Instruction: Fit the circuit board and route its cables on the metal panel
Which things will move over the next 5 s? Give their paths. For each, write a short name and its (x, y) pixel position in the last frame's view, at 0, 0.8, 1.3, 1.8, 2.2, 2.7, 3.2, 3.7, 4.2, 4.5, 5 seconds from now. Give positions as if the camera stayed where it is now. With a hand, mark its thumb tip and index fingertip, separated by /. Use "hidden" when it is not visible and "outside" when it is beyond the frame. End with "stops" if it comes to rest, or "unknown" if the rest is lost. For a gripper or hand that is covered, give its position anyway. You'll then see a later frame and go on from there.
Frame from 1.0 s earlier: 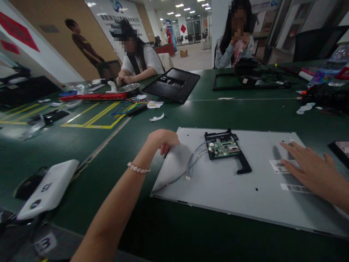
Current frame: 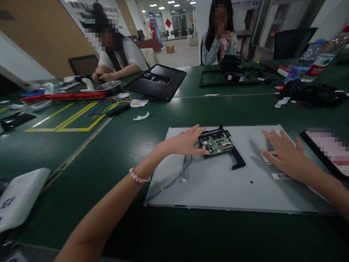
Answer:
green circuit board in black bracket with cables: (218, 145) (231, 156) (232, 158) (231, 161) stops
left hand: (207, 153)/(205, 128) (219, 170)/(227, 138) (221, 175)/(228, 140) (220, 179)/(227, 141) (158, 123)/(153, 115) (149, 123)/(145, 117) (144, 123)/(142, 114) (146, 123)/(146, 121) (148, 125)/(152, 121) (146, 126)/(148, 125) (169, 110)/(173, 108)
right hand: (262, 150)/(264, 133) (257, 155)/(254, 135) (249, 170)/(240, 149) (248, 172)/(239, 151) (248, 174)/(238, 154) stops

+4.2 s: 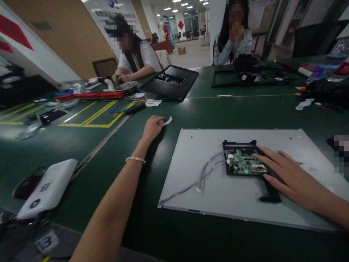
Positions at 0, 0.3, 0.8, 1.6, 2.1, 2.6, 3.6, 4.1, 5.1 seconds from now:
long white tape strip: (166, 122) (166, 122) (166, 122) (166, 122) (166, 122) (166, 122) (169, 122) (205, 122) (221, 163)
short white tape piece: hidden hidden (187, 109) (232, 135) (231, 135) (231, 138) stops
left hand: (162, 122)/(165, 119) (160, 124)/(162, 123) (184, 108)/(187, 107) (231, 134)/(235, 136) (229, 135)/(233, 134) (224, 127)/(226, 130) (169, 116)/(170, 116) (202, 114)/(200, 113) (215, 156)/(211, 162)
right hand: (265, 177)/(255, 157) (266, 177)/(255, 156) (265, 176)/(254, 156) (264, 174)/(253, 154) (264, 175)/(253, 156) (264, 176)/(253, 155) (265, 177)/(254, 156) (271, 177)/(262, 152) (255, 196)/(239, 177)

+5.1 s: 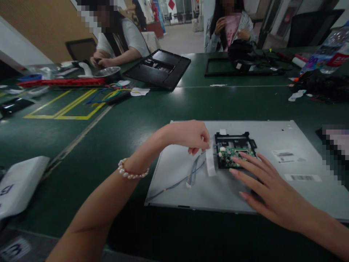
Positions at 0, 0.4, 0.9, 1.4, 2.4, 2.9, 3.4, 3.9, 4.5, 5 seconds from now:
long white tape strip: (210, 160) (200, 160) (199, 159) (198, 162) (208, 167) (206, 165) (206, 165) (206, 166) (203, 164) hidden
left hand: (205, 151)/(201, 157) (198, 153)/(189, 159) (201, 143)/(192, 146) (196, 147)/(196, 152) (207, 165)/(202, 158) (211, 171)/(202, 159) (212, 176)/(201, 161) (201, 161)/(194, 160) (199, 159)/(187, 159) (202, 141)/(197, 131)
right hand: (245, 191)/(230, 173) (240, 206)/(218, 190) (239, 207)/(217, 191) (238, 207)/(218, 192) (239, 207)/(218, 192) (218, 208)/(208, 187) (219, 201)/(210, 182) (216, 203)/(209, 184) (211, 207)/(201, 184) (204, 208)/(194, 182)

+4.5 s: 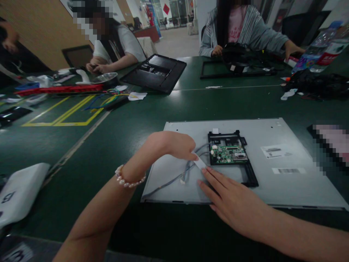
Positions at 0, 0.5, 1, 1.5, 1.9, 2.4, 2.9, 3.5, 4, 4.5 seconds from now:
gray metal panel: (230, 160) (230, 160) (230, 160) (230, 160) (230, 160) (229, 161) (199, 158) (171, 155) (164, 154) (151, 153)
green circuit board in black bracket with cables: (228, 153) (228, 153) (228, 153) (217, 151) (213, 148) stops
long white tape strip: (200, 163) hidden hidden hidden hidden (94, 143) stops
left hand: (197, 159)/(186, 159) (199, 142)/(194, 132) (202, 148)/(195, 134) (199, 149)/(193, 134) (209, 139)/(197, 120) (261, 187)/(260, 161) unknown
right hand: (210, 204)/(199, 183) (203, 206)/(193, 181) (204, 224)/(192, 201) (205, 238)/(189, 215) (213, 260)/(188, 233) outside (214, 188)/(200, 174) (232, 176)/(223, 157) (216, 208)/(207, 169) (211, 196)/(198, 173)

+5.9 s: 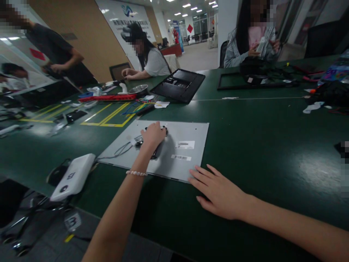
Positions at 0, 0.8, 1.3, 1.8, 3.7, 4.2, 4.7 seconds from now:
long white tape strip: (134, 143) (134, 143) (134, 143) hidden hidden hidden (154, 119)
left hand: (164, 129)/(161, 125) (162, 128)/(162, 128) (177, 115)/(172, 113) (146, 130)/(135, 129) (147, 137)/(141, 139) unknown
right hand: (197, 200)/(188, 181) (197, 204)/(187, 180) (197, 204)/(187, 181) (197, 204)/(187, 180) (197, 206)/(187, 182) (195, 212)/(191, 183) (200, 189)/(192, 165)

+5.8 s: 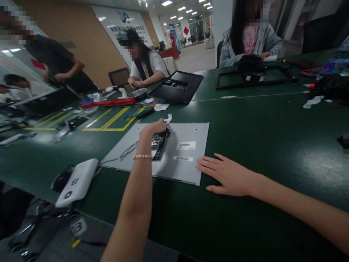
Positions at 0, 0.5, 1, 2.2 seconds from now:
left hand: (168, 125)/(163, 121) (173, 128)/(169, 124) (177, 128)/(170, 125) (212, 122)/(213, 119)
right hand: (207, 192)/(196, 168) (211, 201)/(199, 169) (211, 190)/(200, 171) (211, 144)/(200, 141)

